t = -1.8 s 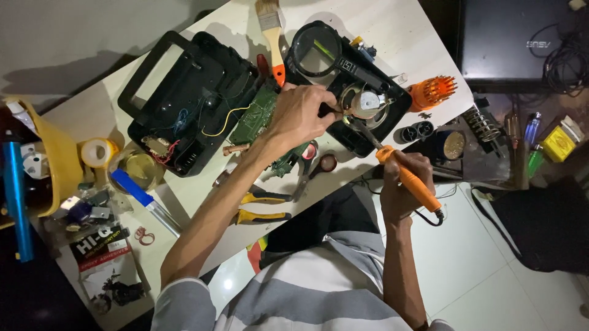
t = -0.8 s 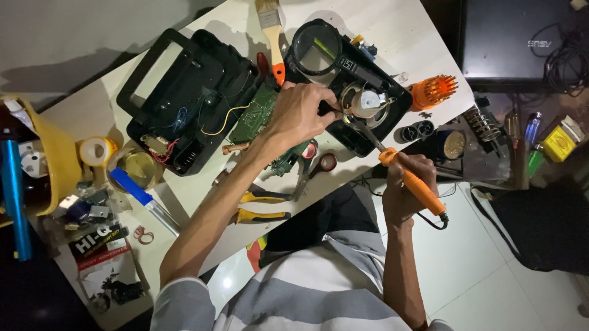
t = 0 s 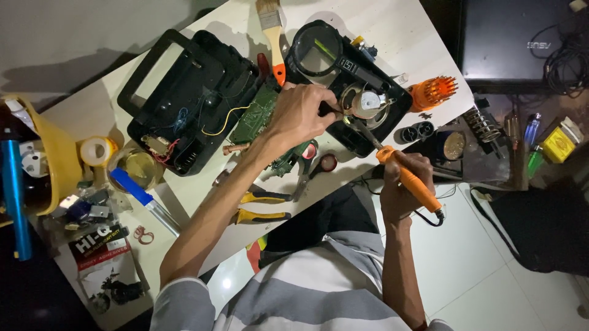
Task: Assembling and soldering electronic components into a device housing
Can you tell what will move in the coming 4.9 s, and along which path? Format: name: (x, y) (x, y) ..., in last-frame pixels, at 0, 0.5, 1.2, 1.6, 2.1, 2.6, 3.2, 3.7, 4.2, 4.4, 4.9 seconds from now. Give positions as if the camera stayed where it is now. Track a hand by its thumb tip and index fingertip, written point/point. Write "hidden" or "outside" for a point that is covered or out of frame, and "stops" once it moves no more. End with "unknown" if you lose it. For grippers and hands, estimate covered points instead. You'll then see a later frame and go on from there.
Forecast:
orange soldering iron: (399, 165) (397, 165) (397, 166) (400, 167) (397, 167) (396, 167) (521, 194) outside outside outside outside
right hand: (391, 159)/(397, 154) (390, 158)/(396, 152) (392, 161)/(398, 154) (393, 164)/(399, 156) (392, 162)/(399, 153) (402, 164)/(405, 158) (502, 189)/(492, 185) outside (566, 181)/(554, 182) (563, 173)/(541, 178) (545, 168)/(526, 169)

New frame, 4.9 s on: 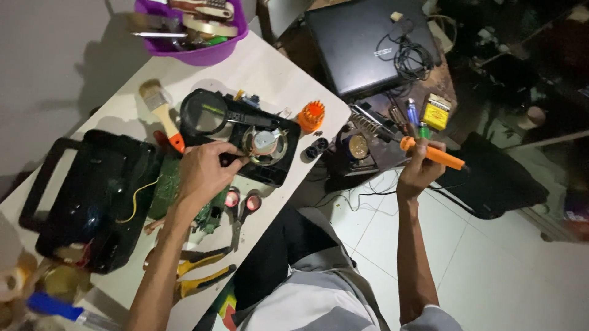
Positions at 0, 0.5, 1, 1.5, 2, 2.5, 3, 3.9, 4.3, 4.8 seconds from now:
orange soldering iron: (419, 149) (393, 136) (381, 140) stops
left hand: (238, 164)/(238, 157) (244, 163)/(242, 156) (239, 159)/(243, 155) (251, 159)/(248, 154) (247, 161)/(250, 158) (247, 161)/(249, 155) (240, 166)/(243, 168) (237, 171)/(233, 171) (230, 167)/(225, 161) (238, 162)/(231, 156)
right hand: (422, 140)/(412, 146) (394, 134)/(399, 133) (370, 147)/(367, 152) (216, 249)/(209, 252) (213, 279)/(204, 273) (224, 278)/(205, 273) (220, 286)/(212, 283) (224, 282)/(207, 273) (220, 276)/(206, 265) (224, 269)/(217, 260)

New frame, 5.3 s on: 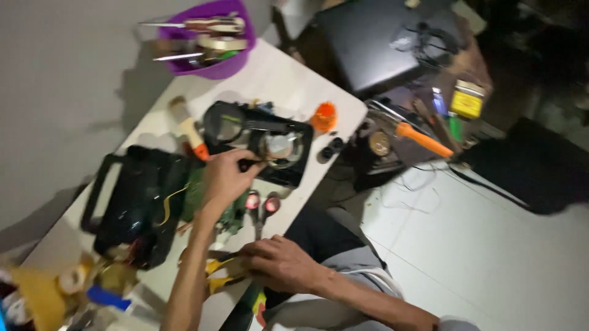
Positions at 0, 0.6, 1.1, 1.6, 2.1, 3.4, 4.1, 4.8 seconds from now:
black magnifying glass: (239, 124) (239, 124) (248, 114) (256, 103) (310, 182) (301, 187) stops
right hand: (252, 275)/(243, 263) (250, 249)/(237, 247) (255, 128)/(260, 111) (269, 121)/(267, 99) (326, 188)/(321, 171) (318, 193)/(310, 174) stops

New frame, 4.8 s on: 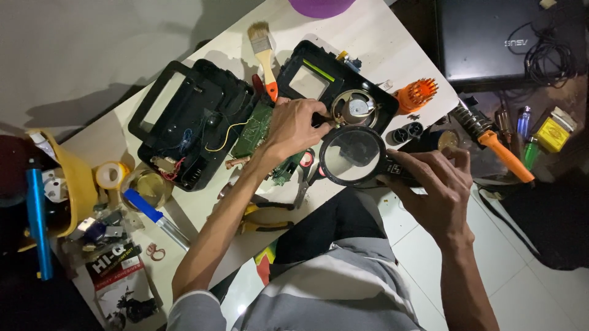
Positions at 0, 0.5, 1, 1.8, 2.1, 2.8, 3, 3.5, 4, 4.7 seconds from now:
black magnifying glass: (372, 162) (371, 161) (437, 162) (382, 169) (363, 162) (366, 160) (367, 160) (368, 160) (360, 171) (283, 210)
right hand: (385, 172)/(392, 152) (385, 170)/(389, 152) (435, 175)/(448, 161) (386, 182)/(395, 167) (368, 175)/(381, 160) (372, 172)/(384, 157) (373, 171)/(384, 157) (375, 171)/(385, 159) (365, 182)/(375, 167) (298, 212)/(295, 202)

